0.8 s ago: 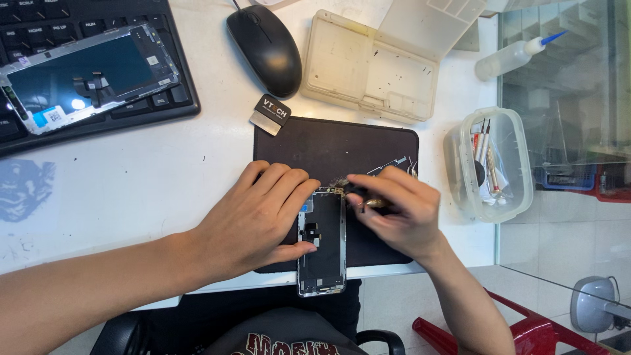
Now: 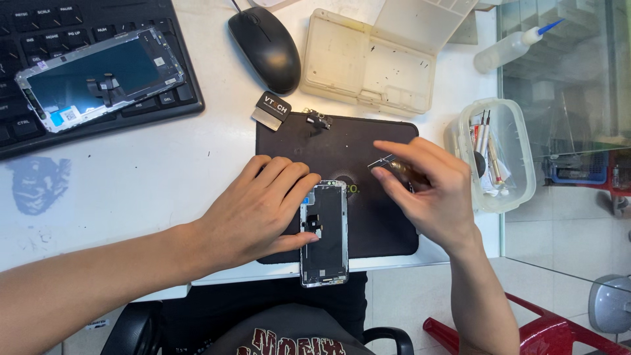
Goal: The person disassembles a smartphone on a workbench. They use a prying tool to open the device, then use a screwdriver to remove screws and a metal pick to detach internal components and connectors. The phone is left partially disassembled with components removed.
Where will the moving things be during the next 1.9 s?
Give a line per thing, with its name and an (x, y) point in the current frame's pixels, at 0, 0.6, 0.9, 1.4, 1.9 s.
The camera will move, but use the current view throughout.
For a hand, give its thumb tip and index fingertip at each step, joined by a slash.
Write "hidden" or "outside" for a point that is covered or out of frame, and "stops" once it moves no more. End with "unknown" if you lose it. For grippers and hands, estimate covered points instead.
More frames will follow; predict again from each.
black phone display assembly with silver frame: (324, 234) (323, 235) (326, 232) (342, 248) outside
small gold-handled screwdriver: (402, 173) (340, 264) (352, 248) (359, 233) (387, 210)
left hand: (312, 246)/(309, 179) (312, 246)/(304, 179) (313, 257)/(306, 188) (316, 267)/(330, 213) outside
right hand: (374, 176)/(374, 146) (298, 293)/(350, 232) (317, 276)/(360, 228) (332, 273)/(360, 209) (364, 213)/(373, 187)

